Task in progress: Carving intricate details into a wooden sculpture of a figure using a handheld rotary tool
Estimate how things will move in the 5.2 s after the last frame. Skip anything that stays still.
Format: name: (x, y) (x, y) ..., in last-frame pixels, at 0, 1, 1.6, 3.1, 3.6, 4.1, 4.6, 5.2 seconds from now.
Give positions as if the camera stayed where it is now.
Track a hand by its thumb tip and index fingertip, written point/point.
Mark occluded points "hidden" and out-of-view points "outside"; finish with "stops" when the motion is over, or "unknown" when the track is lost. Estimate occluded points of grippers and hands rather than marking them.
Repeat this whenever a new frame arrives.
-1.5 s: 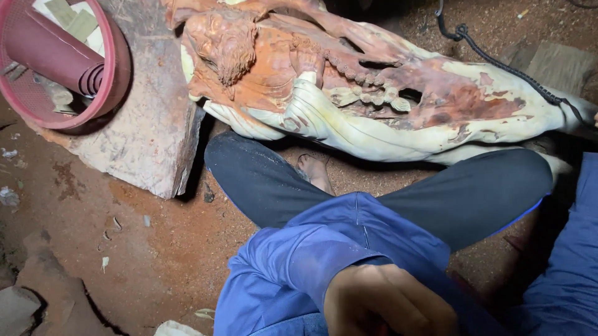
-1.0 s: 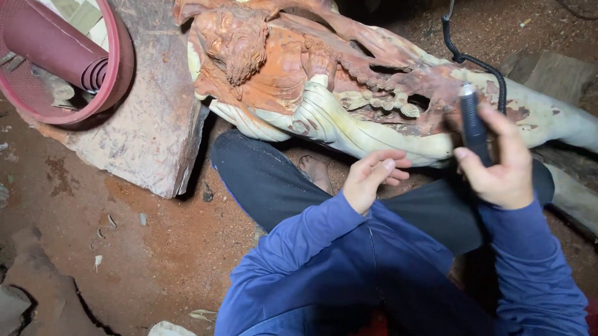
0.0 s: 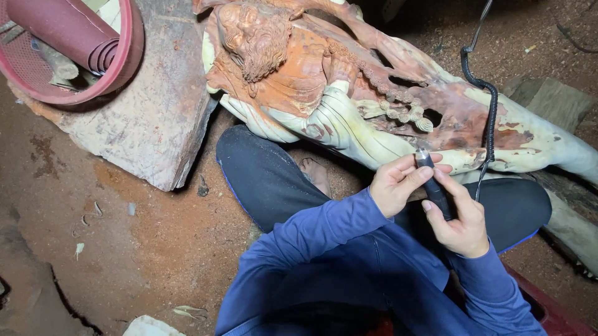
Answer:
black corded rotary carving tool: (434, 187) (434, 195) (420, 182) (358, 149) (365, 153) (359, 146) stops
left hand: (428, 168)/(438, 154) (423, 179)/(437, 171) (403, 165)/(417, 153) (339, 133)/(361, 125) (345, 138)/(366, 130) (340, 132)/(362, 123) stops
right hand: (426, 200)/(436, 170) (431, 214)/(435, 182) (426, 210)/(417, 167) (366, 171)/(351, 129) (374, 178)/(359, 138) (365, 169)/(351, 132) (371, 172)/(357, 133) (371, 170)/(357, 131)

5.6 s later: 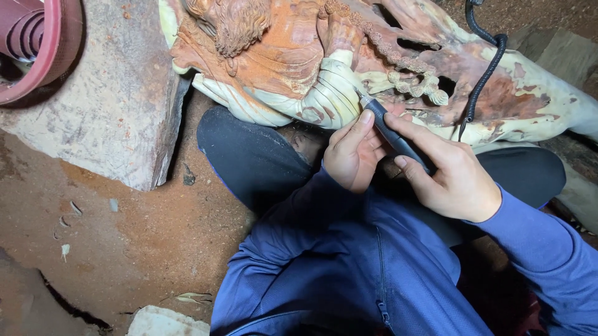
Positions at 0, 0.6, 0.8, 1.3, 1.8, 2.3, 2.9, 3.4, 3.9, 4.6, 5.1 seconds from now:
black corded rotary carving tool: (395, 137) (409, 144) (398, 136) (403, 136) (403, 134) (404, 139) (449, 179) (399, 144) (394, 138) (401, 145) (390, 141)
left hand: (365, 117)/(390, 106) (381, 126)/(403, 115) (367, 116)/(391, 105) (373, 118)/(397, 110) (373, 116)/(398, 106) (376, 121)/(399, 113) (422, 157)/(444, 152) (369, 127)/(392, 114) (366, 123)/(388, 112) (375, 131)/(398, 122) (360, 122)/(389, 112)
right hand: (407, 166)/(391, 120) (419, 176)/(411, 133) (411, 163)/(399, 122) (414, 166)/(403, 125) (416, 164)/(405, 121) (418, 171)/(404, 126) (457, 208)/(452, 165) (409, 175)/(398, 132) (407, 168)/(392, 127) (414, 173)/(399, 133) (404, 170)/(388, 128)

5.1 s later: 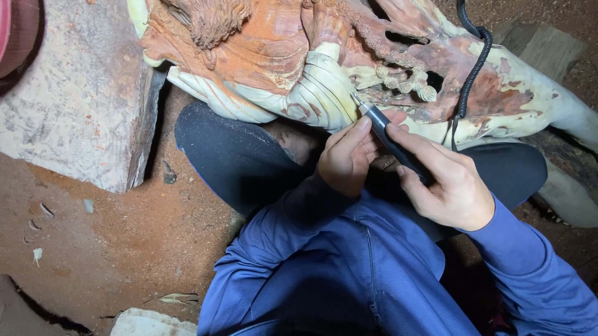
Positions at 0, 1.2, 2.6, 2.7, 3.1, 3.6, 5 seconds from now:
black corded rotary carving tool: (395, 144) (401, 153) (393, 143) (395, 146) (426, 183) (399, 138) (424, 166)
left hand: (364, 123)/(393, 114) (373, 134)/(399, 128) (364, 121)/(395, 118) (365, 124)/(396, 121) (403, 158)/(425, 151) (373, 107)/(398, 104) (398, 139)/(421, 135)
right hand: (408, 174)/(396, 131) (413, 182)/(400, 140) (401, 170)/(390, 128) (402, 173)/(392, 130) (430, 210)/(428, 171) (404, 163)/(393, 122) (428, 194)/(421, 152)

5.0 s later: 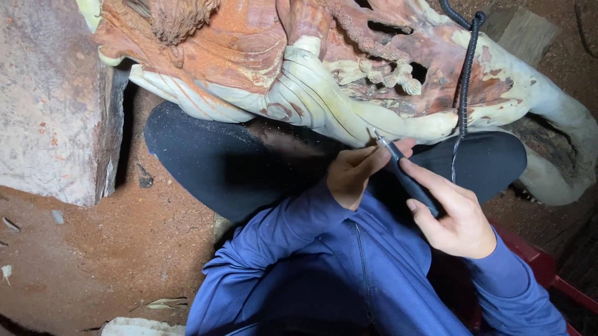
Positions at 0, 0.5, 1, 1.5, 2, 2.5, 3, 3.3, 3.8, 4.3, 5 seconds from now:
black corded rotary carving tool: (410, 180) (382, 157) (378, 155) (381, 161) (382, 163) (384, 165) (386, 167) (404, 200) (379, 167) (378, 167) (383, 171)
left hand: (384, 154)/(405, 148) (354, 134)/(379, 129) (352, 127)/(375, 125) (361, 132)/(380, 130) (362, 135)/(383, 133) (364, 138)/(383, 137) (365, 139)/(383, 138) (381, 175)/(399, 168) (360, 138)/(379, 138) (357, 139)/(376, 140) (361, 142)/(380, 143)
right hand: (414, 207)/(407, 166) (393, 187)/(379, 145) (384, 182)/(371, 147) (388, 185)/(375, 151) (389, 187)/(376, 155) (391, 188)/(380, 156) (393, 190)/(382, 159) (410, 229)/(404, 186) (386, 192)/(375, 158) (384, 192)/(374, 160) (391, 196)/(380, 164)

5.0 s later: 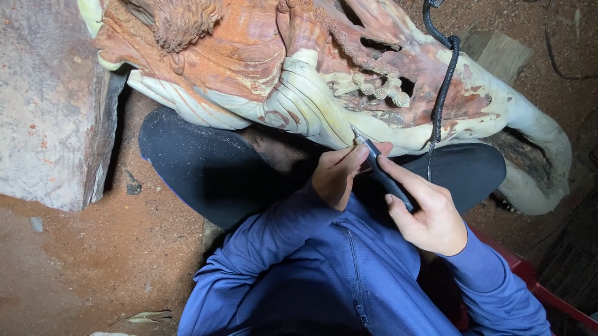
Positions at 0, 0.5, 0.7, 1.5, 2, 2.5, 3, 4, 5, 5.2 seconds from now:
black corded rotary carving tool: (385, 175) (385, 175) (388, 178) (410, 203) (384, 180) (393, 178) (404, 182) (389, 173) (385, 170) (385, 170)
left hand: (364, 145)/(381, 146) (367, 146)/(381, 144) (369, 148)/(382, 145) (385, 179)/(401, 175) (365, 148)/(382, 148) (375, 150)/(384, 147) (393, 155)/(396, 155) (368, 146)/(381, 144) stops
right hand: (392, 199)/(382, 167) (393, 199)/(384, 167) (396, 204)/(387, 166) (411, 227)/(407, 190) (393, 204)/(382, 170) (401, 202)/(391, 172) (408, 203)/(401, 175) (396, 190)/(386, 166) (390, 187)/(383, 164) (391, 186)/(384, 164)

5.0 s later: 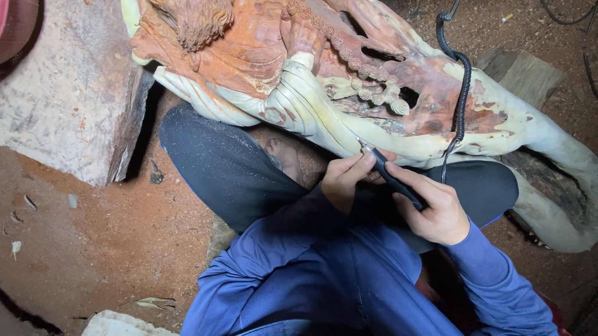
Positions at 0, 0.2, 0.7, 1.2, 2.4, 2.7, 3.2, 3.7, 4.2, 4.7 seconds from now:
black corded rotary carving tool: (394, 178) (394, 178) (403, 181) (424, 198) (425, 146) (421, 135) (420, 132) (415, 134) (414, 136) (414, 139)
left hand: (375, 154)/(388, 155) (379, 156)/(391, 154) (387, 160)/(394, 158) (408, 178)/(421, 170) (398, 97)/(414, 98) (392, 90)/(406, 89) (392, 88)/(407, 87) (389, 89)/(404, 88) stops
right hand: (399, 195)/(392, 171) (401, 195)/(393, 171) (407, 196)/(401, 174) (420, 214)/(420, 190) (414, 167)/(430, 129) (421, 149)/(428, 120) (421, 142)/(426, 115) (418, 143)/(422, 115) (416, 146)/(422, 118) (413, 146)/(418, 119)

